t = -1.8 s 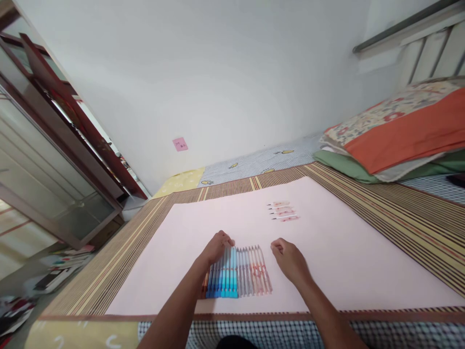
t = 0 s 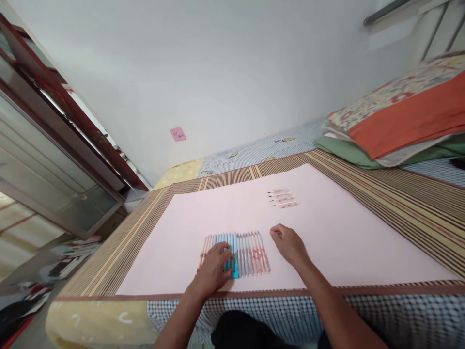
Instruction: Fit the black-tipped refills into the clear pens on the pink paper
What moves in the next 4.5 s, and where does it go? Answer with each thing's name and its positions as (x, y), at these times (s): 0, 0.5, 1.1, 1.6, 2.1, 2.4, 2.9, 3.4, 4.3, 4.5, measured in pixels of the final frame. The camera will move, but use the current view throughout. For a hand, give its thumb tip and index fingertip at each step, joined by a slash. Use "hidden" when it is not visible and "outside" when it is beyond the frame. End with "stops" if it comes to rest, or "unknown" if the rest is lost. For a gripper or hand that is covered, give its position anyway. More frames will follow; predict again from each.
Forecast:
left hand: (226, 268)/(234, 261) (228, 270)/(236, 262) (229, 269)/(236, 261) (223, 240)/(236, 234) (226, 237)/(238, 235) (227, 237)/(239, 235) (230, 268)/(230, 262) (232, 275)/(233, 274) stops

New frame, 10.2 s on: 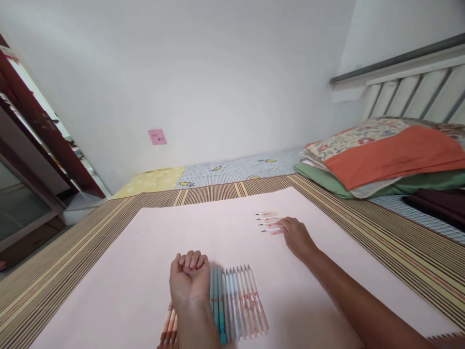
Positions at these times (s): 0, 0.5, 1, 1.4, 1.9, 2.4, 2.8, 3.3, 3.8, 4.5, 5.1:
clear pen front barrel: (274, 233) (275, 236) (280, 245) (270, 239) (238, 239) (238, 238) (237, 236) (237, 237) (241, 237) (248, 237) (246, 235)
black-tipped refill: (272, 231) (272, 231) (272, 231) (272, 231) (275, 245) (269, 236) (266, 229) (264, 232) (266, 233) (261, 234) (252, 233)
left hand: (184, 252)/(180, 267) (188, 251)/(184, 265) (201, 247)/(197, 258) (242, 241)/(243, 240) (234, 242)/(233, 236) (231, 241)/(231, 238) (230, 241)/(229, 239) (232, 241)/(231, 238) (238, 238)/(237, 233) (248, 237)/(246, 233) (245, 236)/(242, 231)
right hand: (285, 227)/(275, 226) (287, 231)/(278, 230) (284, 245)/(281, 247) (272, 235)/(268, 233) (278, 237)/(275, 240) (278, 236)/(277, 237) (267, 231)/(267, 232) (266, 234)/(267, 237) (267, 233)/(268, 236) (263, 234)/(266, 239) (268, 228)/(263, 229)

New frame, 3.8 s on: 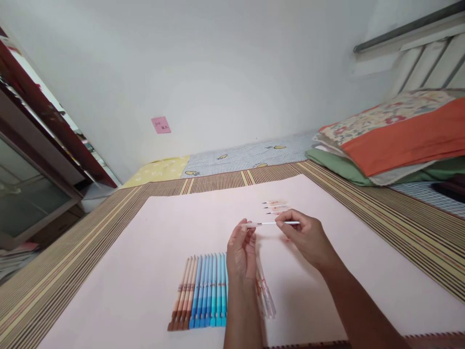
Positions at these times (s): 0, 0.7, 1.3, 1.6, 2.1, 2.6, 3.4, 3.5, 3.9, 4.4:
black-tipped refill: (278, 223) (272, 225) (260, 223) (260, 224) (253, 220) (258, 222) hidden hidden hidden hidden
pink patterned pen rear barrel: (286, 239) hidden hidden hidden (292, 238) (287, 220) (281, 225) (281, 227) stops
left hand: (245, 226)/(244, 221) (255, 226)/(253, 222) (253, 225)/(249, 220) (251, 224)/(250, 220) (239, 228)/(239, 223) (241, 226)/(242, 226) (245, 222)/(245, 228) (244, 222)/(245, 229) (251, 228)/(247, 219) (249, 227)/(246, 223)
right hand: (276, 222)/(277, 225) (272, 223)/(275, 228) (277, 216)/(272, 217) (275, 217)/(273, 224) (301, 239)/(297, 241) (285, 221)/(286, 221) (276, 227)/(275, 226) stops

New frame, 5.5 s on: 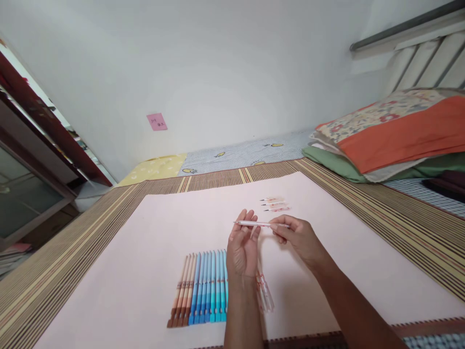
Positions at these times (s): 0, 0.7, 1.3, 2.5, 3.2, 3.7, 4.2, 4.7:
clear pen front barrel: (246, 223) (244, 220) (241, 222) (239, 223) (266, 247) (263, 262) stops
pink patterned pen rear barrel: (274, 226) (267, 225) (261, 229) (258, 239) (282, 277) (275, 291) stops
left hand: (248, 223)/(244, 216) (247, 224)/(244, 222) (244, 221)/(245, 222) (241, 221)/(239, 226) (232, 222)/(233, 222) (221, 226)/(222, 224) stops
right hand: (269, 224)/(271, 228) (266, 223)/(268, 230) (265, 226)/(268, 239) (260, 239)/(263, 242) (275, 266)/(274, 262) (272, 275)/(264, 260) (272, 278)/(265, 264) (271, 277)/(265, 264)

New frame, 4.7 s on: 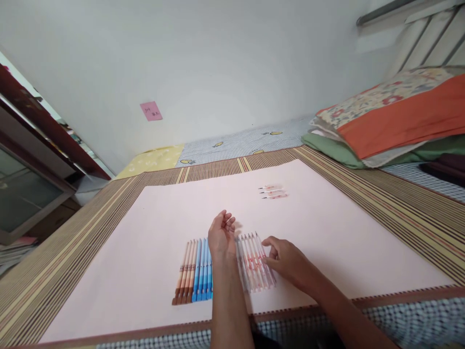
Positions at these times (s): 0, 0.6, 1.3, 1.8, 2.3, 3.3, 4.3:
clear pen front barrel: (273, 198) (273, 198) (273, 198) (277, 197) (267, 200) (239, 207) (244, 206)
black-tipped refill: (272, 197) (272, 197) (272, 197) (272, 197) (272, 197) (274, 207) (274, 201)
left hand: (223, 213)/(225, 211) (232, 210)/(234, 215) (226, 211)/(228, 219) (227, 211)/(229, 219) (228, 211)/(231, 220) (238, 210)/(236, 206) (240, 211)/(238, 208)
right hand: (268, 259)/(263, 247) (272, 249)/(270, 253) unknown

